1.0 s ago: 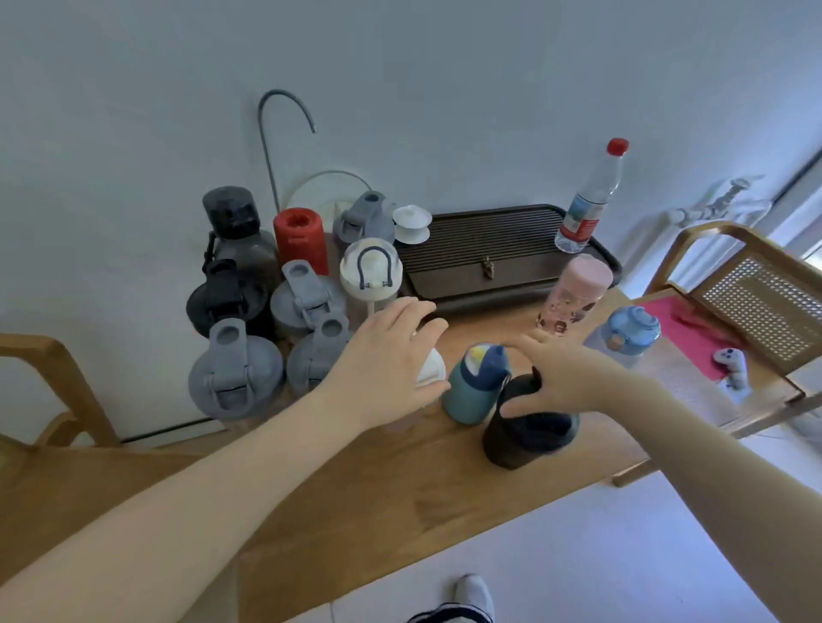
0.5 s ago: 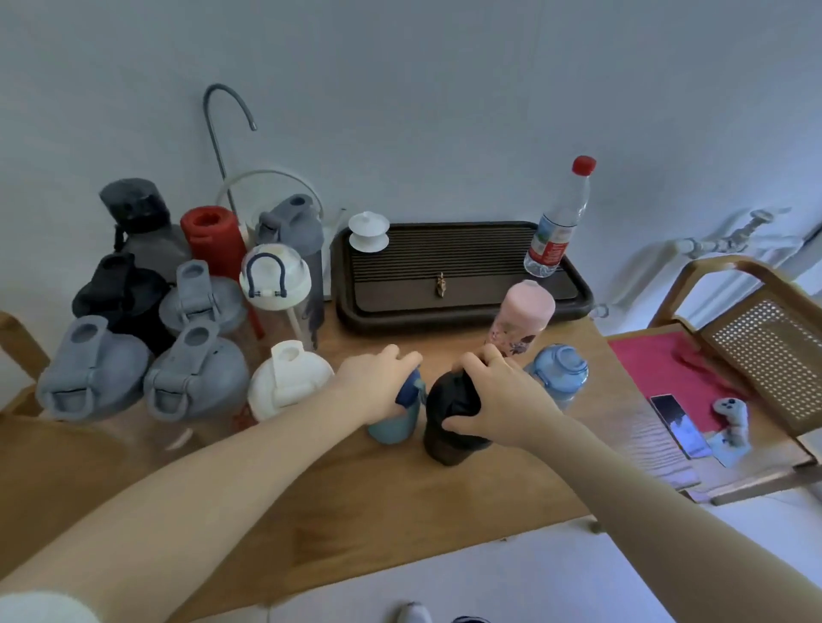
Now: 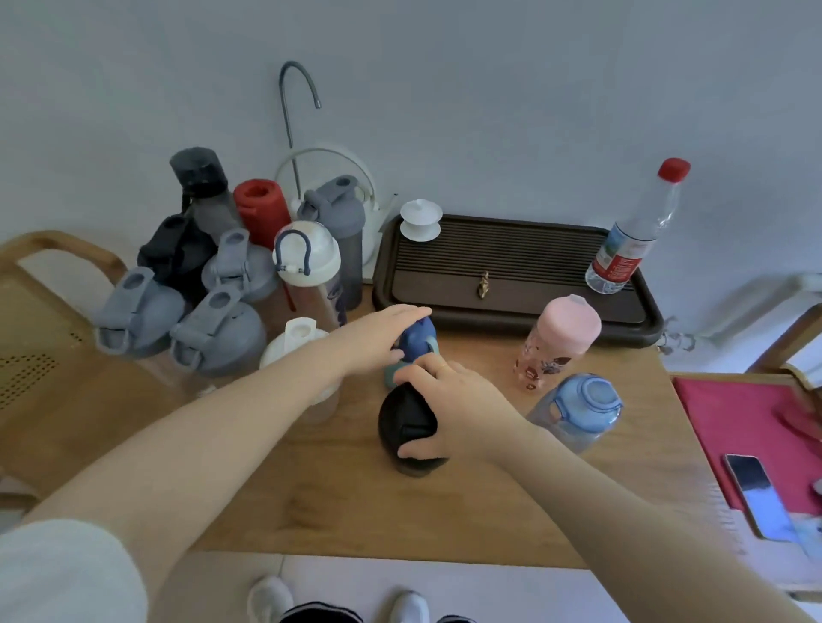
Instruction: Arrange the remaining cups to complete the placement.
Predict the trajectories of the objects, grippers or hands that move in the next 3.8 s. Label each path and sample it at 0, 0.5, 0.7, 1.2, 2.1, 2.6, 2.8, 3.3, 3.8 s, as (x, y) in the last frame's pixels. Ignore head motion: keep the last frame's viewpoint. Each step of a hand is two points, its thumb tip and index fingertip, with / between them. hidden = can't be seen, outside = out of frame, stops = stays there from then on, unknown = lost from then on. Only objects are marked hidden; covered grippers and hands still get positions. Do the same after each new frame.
black shaker cup: (410, 428) (424, 426) (422, 412) (393, 322) (388, 316) stops
teal bottle with navy lid: (412, 349) (403, 346) (433, 348) (430, 386) (402, 404) stops
pink patterned bottle: (556, 342) (556, 342) (556, 342) (556, 342) (545, 343) (554, 334) (551, 326) (470, 322) (443, 319)
clear bottle with light blue lid: (577, 412) (577, 412) (577, 412) (577, 412) (577, 412) (582, 422) (546, 398) (455, 397) (450, 400)
left hand: (399, 349)/(428, 306) (427, 467)/(445, 363) (418, 447)/(438, 354) (399, 337)/(409, 256) (470, 345)/(480, 312) (608, 446)/(603, 378) (570, 417)/(566, 357) (465, 411)/(475, 354) (442, 406)/(456, 334)
right hand: (394, 444)/(389, 372) (414, 359)/(386, 320) (431, 353)/(424, 312) (433, 386)/(435, 335) (542, 332)/(544, 312) (560, 343)/(581, 294) (539, 345)/(566, 287) (469, 340)/(471, 284) (441, 338)/(443, 276)

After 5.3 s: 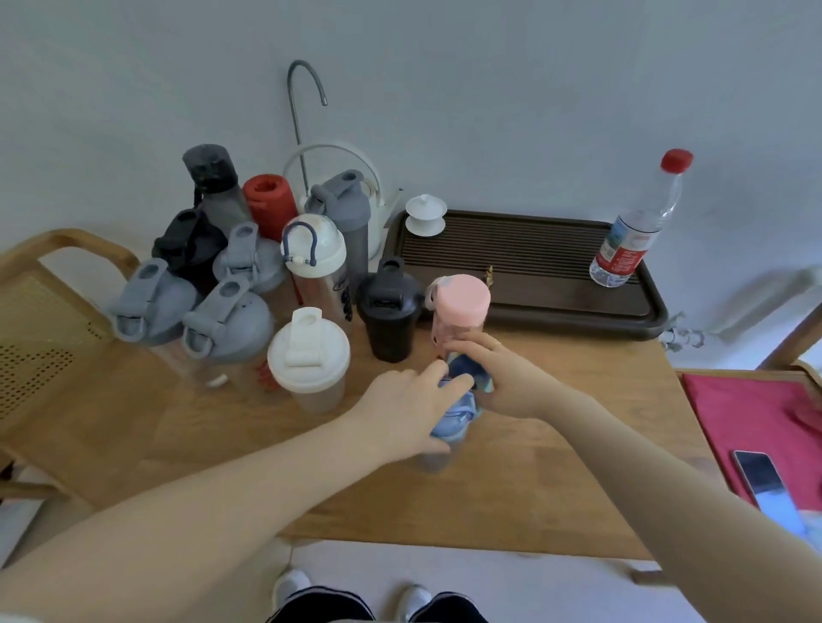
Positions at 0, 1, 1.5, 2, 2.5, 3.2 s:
black shaker cup: (389, 312) (389, 312) (384, 307) (381, 305) (373, 284) (373, 284)
teal bottle with navy lid: (470, 375) (434, 397) (434, 397) (434, 397) (434, 397) (429, 381)
pink patterned bottle: (459, 312) (459, 312) (440, 315) (435, 315) (430, 310) (430, 310)
clear bottle with light blue lid: (448, 423) (377, 382) (377, 382) (377, 382) (377, 382) (384, 361)
left hand: (462, 440)/(475, 366) (410, 314)/(414, 270) (384, 325)/(410, 275) (378, 329)/(389, 277) (392, 307)/(401, 287) (386, 368)/(407, 304)
right hand: (467, 394)/(444, 347) (459, 306)/(468, 268) (439, 320)/(437, 265) (427, 326)/(433, 270) (433, 374)/(447, 322) (426, 390)/(434, 334)

